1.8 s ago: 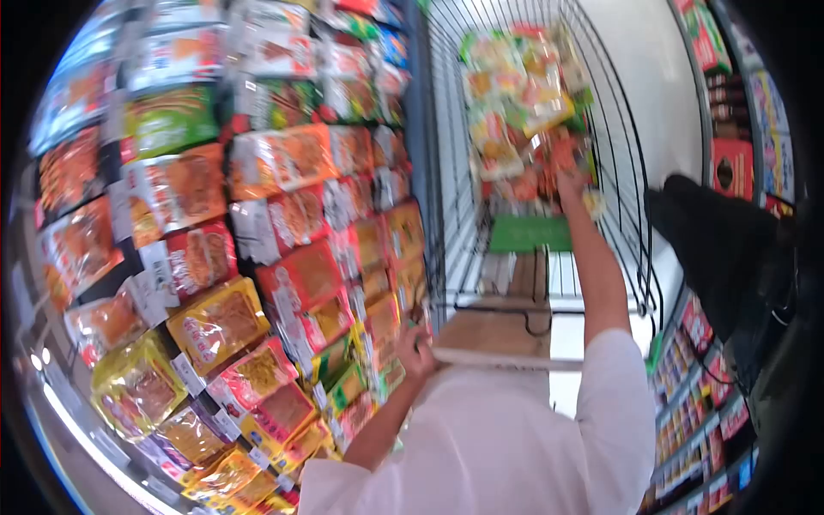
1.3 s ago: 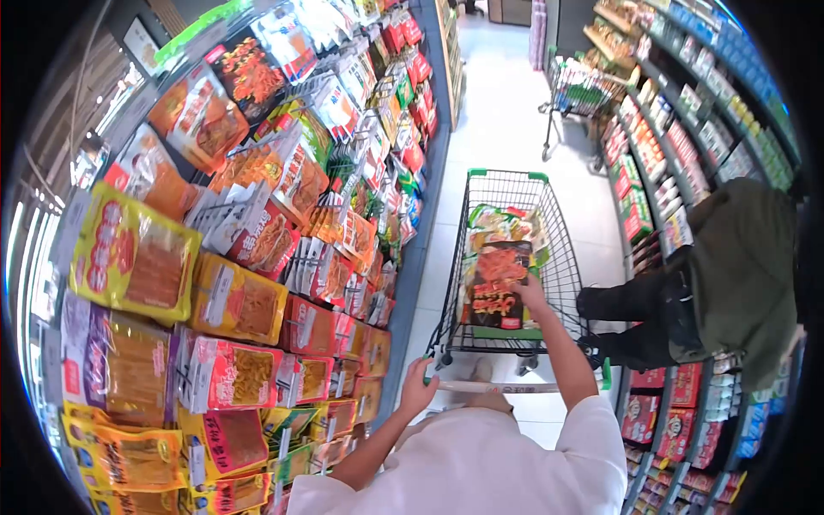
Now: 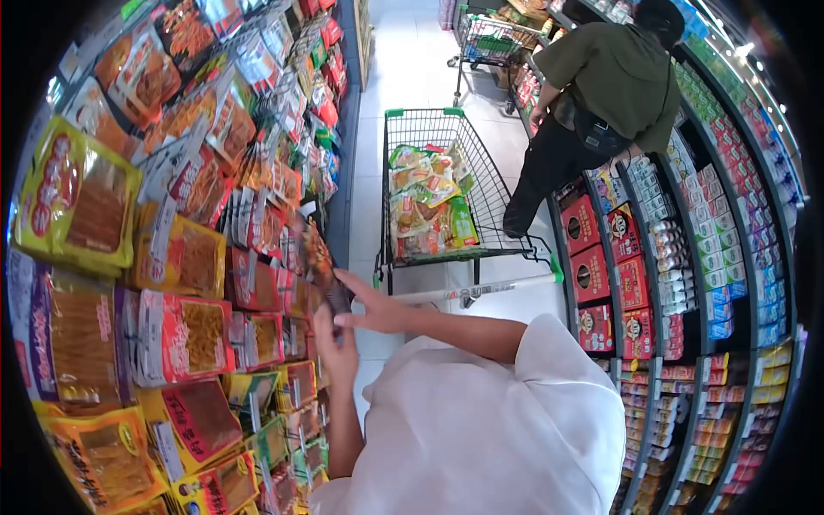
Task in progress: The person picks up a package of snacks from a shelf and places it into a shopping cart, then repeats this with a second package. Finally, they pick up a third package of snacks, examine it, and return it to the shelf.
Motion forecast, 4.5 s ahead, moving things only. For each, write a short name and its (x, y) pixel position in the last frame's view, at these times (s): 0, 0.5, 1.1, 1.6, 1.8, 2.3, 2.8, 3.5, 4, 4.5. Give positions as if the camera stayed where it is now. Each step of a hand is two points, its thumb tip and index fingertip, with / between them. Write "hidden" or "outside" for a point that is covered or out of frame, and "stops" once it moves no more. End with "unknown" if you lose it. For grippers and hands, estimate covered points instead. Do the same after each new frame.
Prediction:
black spicy noodle snack bag: (321, 267) (324, 234) (260, 240) (256, 246) (257, 246) (278, 240) (392, 243) (416, 228) (412, 184) (404, 164)
wire shopping cart with green trim: (444, 206) (444, 206) (444, 206) (444, 206) (444, 206) (444, 206) (444, 206) (448, 185) (448, 161) (436, 148)
left hand: (345, 322)/(326, 305) (333, 293)/(294, 274) (296, 295)/(287, 290) (291, 303)/(286, 299) (292, 303)/(288, 300) (310, 294)/(308, 296) (402, 291)/(399, 293) (422, 259)/(409, 264) (418, 214)/(409, 217) (407, 196)/(397, 200)
right hand: (340, 315)/(337, 273) (352, 256)/(345, 253) (318, 246)/(302, 235) (319, 261)/(304, 249) (319, 265)/(305, 255) (334, 260)/(326, 251) (433, 263)/(430, 257) (456, 260)/(456, 248) (450, 215)/(448, 203) (438, 191)/(441, 184)

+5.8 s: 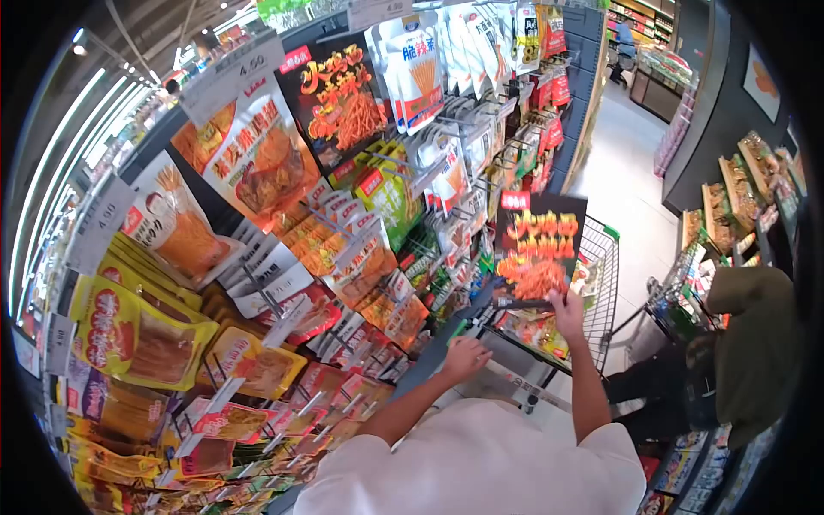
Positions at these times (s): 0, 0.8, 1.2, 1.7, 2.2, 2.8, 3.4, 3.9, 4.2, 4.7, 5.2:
black spicy noodle snack bag: (539, 250) (417, 108) (402, 109) (405, 102) (401, 106) (402, 106) (375, 86) (354, 100) stops
wire shopping cart with green trim: (556, 315) (550, 299) (551, 299) (545, 304) (550, 304) (550, 306) (544, 305) (555, 298) (554, 301) (559, 302) (560, 307)
right hand: (551, 293)/(548, 292) (461, 143)/(452, 145) (451, 138)/(442, 137) (451, 134)/(442, 134) (452, 136)/(444, 137) (453, 132)/(445, 133) (430, 132)/(434, 124) (523, 296)/(524, 296) (509, 340)/(511, 337) (500, 356)/(500, 343) (500, 354)/(501, 343)

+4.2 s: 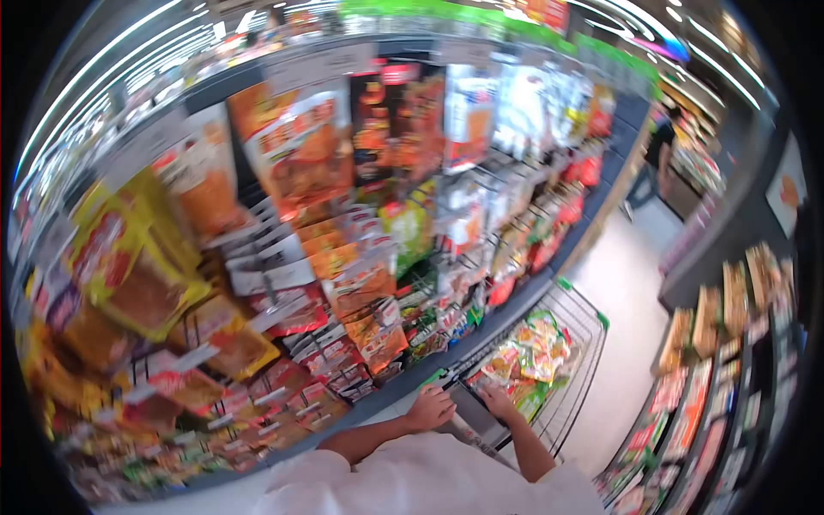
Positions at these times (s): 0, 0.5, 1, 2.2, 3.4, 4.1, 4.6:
wire shopping cart with green trim: (530, 367) (545, 369) (545, 374) (532, 374) (542, 377) (538, 381) (533, 381)
right hand: (479, 392)/(480, 390) (466, 405)/(469, 393) (467, 403)/(470, 393) (469, 409)/(473, 394) (532, 411)/(536, 409) (510, 407)/(508, 411) (521, 377)/(519, 382)

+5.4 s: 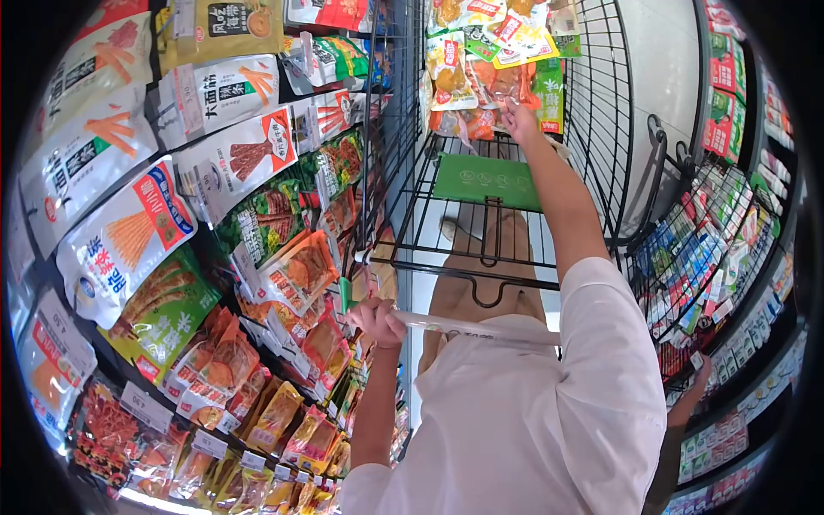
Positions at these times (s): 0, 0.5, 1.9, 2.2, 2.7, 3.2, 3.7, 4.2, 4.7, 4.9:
orange and white snack bag: (505, 85) (521, 112) (340, 384) (349, 392) (342, 391) (341, 382) (327, 362) (299, 338) (239, 338) (245, 349)
wire shopping cart with green trim: (502, 116) (503, 90) (498, 79) stops
left hand: (393, 313)/(393, 302) (391, 315)/(394, 311) (332, 428)/(314, 410) (342, 434)/(307, 421) (333, 434)/(311, 424) (307, 434)/(304, 417) (319, 419)/(308, 405) (338, 403)/(330, 385) (353, 393)/(349, 377) (370, 380)/(368, 366)
right hand: (504, 98)/(506, 100) (542, 144)/(542, 142) (378, 410)/(373, 392) (383, 407)/(380, 391) (373, 412)/(368, 394) (376, 399)/(374, 381) (371, 381)/(371, 366) (341, 379)/(353, 364) (283, 376)/(295, 362) (283, 385)/(293, 371)

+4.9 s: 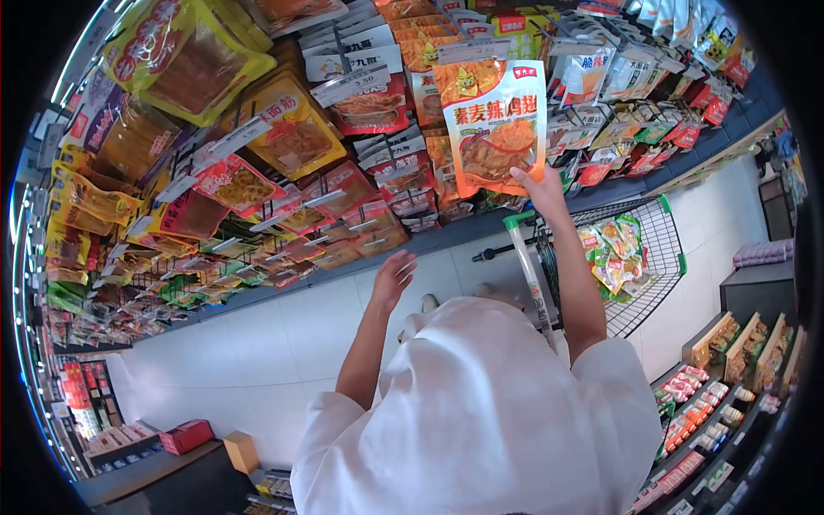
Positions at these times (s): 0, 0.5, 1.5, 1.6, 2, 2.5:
orange and white snack bag: (493, 127) (484, 132) (485, 189) (489, 194) (488, 182) (481, 176)
left hand: (399, 258)/(405, 251) (372, 309)/(374, 306) (404, 282)/(409, 277) (412, 271)/(416, 266) (423, 262)/(426, 258) (390, 350)/(390, 348)
right hand: (513, 169)/(522, 180) (502, 171)/(506, 173) (524, 190)/(514, 178) (525, 190)/(517, 181) (524, 186)/(524, 182) (512, 184)/(513, 184)

